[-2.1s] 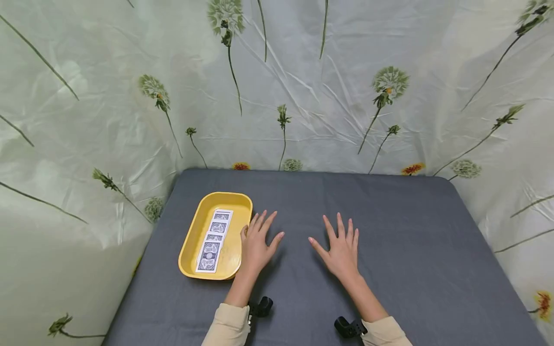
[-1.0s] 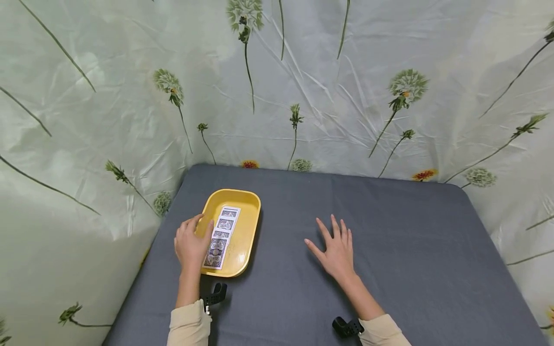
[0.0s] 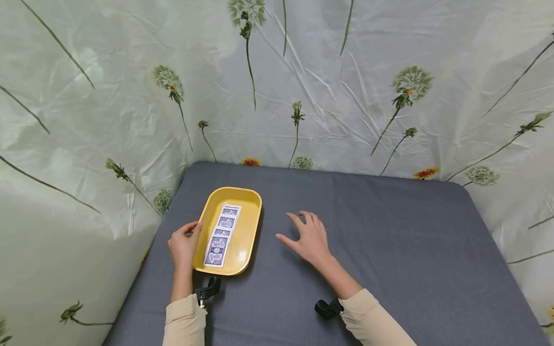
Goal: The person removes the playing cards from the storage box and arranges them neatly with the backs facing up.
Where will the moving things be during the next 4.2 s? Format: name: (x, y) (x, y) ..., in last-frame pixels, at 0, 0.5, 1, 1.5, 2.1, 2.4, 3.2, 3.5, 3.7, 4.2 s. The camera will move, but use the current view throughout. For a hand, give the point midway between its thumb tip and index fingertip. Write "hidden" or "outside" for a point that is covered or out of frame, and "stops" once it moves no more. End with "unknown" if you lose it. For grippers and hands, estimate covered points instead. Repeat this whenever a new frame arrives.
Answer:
blue-backed playing card: (216, 251) (216, 251) (216, 251) (214, 249) (212, 248) (212, 246) (262, 214) (275, 217) (274, 223) (274, 225)
right hand: (280, 226) (250, 231) (211, 247) (211, 252) (209, 251) (207, 249) (258, 216) (271, 219) (271, 224) (270, 226)

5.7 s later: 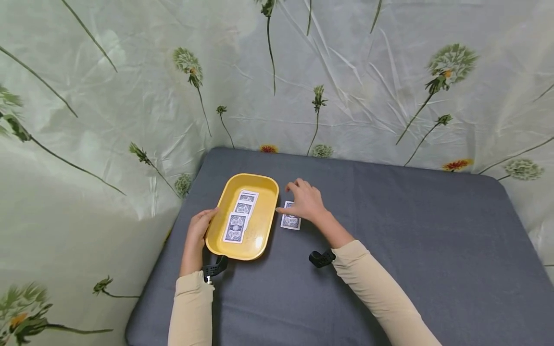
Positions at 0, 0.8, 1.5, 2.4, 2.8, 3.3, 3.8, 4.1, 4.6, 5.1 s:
blue-backed playing card: (235, 228) (235, 228) (232, 228) (233, 228) (233, 223) (247, 203) (286, 195) (303, 197) (315, 209) (316, 217)
right hand: (278, 203) (240, 218) (230, 230) (230, 230) (230, 225) (244, 205) (282, 195) (300, 197) (312, 210) (312, 218)

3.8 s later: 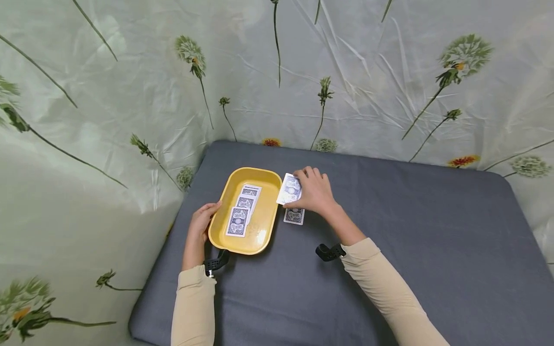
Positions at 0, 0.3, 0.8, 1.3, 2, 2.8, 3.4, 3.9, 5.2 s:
blue-backed playing card: (291, 190) (308, 193) (319, 205) (321, 213) stops
right hand: (287, 190) (305, 193) (316, 205) (316, 213) (314, 213) (283, 200) (250, 217) (236, 224) (233, 221)

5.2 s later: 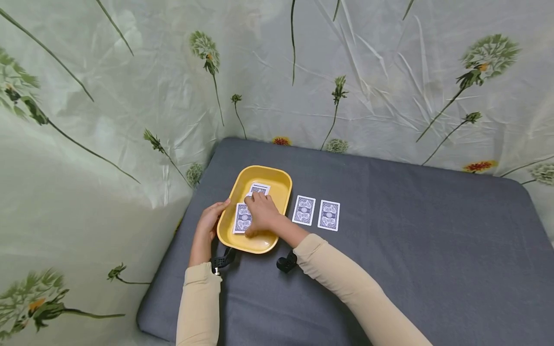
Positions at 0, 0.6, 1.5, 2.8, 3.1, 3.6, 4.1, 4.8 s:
blue-backed playing card: (244, 218) (253, 208) (319, 197) (359, 220) (359, 220) (362, 225) stops
right hand: (242, 220) (251, 210) (317, 199) (357, 221) (357, 221) (352, 213) (320, 202) (258, 215)

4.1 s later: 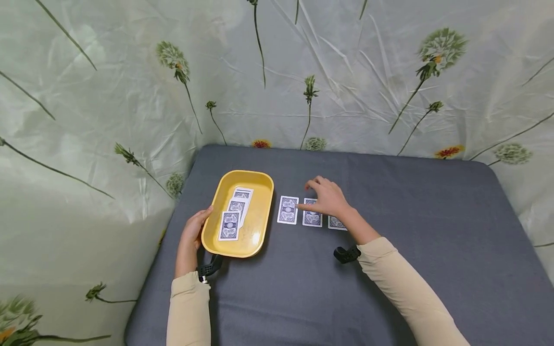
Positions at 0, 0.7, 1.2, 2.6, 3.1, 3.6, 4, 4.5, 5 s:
blue-backed playing card: (229, 226) (229, 226) (226, 231) (229, 232) (224, 231) (231, 218) (272, 198) (349, 205) (370, 223)
right hand: (299, 200) (239, 219) (223, 235) (223, 234) (217, 236) (223, 221) (262, 199) (341, 204) (361, 224)

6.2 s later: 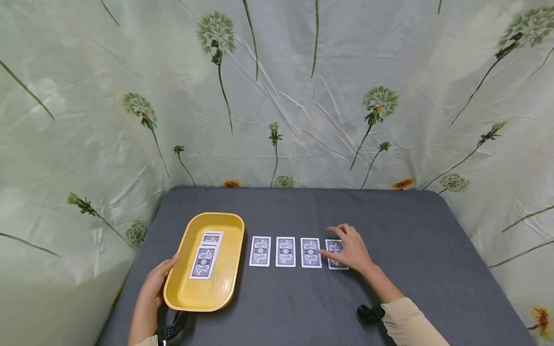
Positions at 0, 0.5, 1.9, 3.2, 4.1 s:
right hand: (322, 243) (298, 241) (191, 270) stops

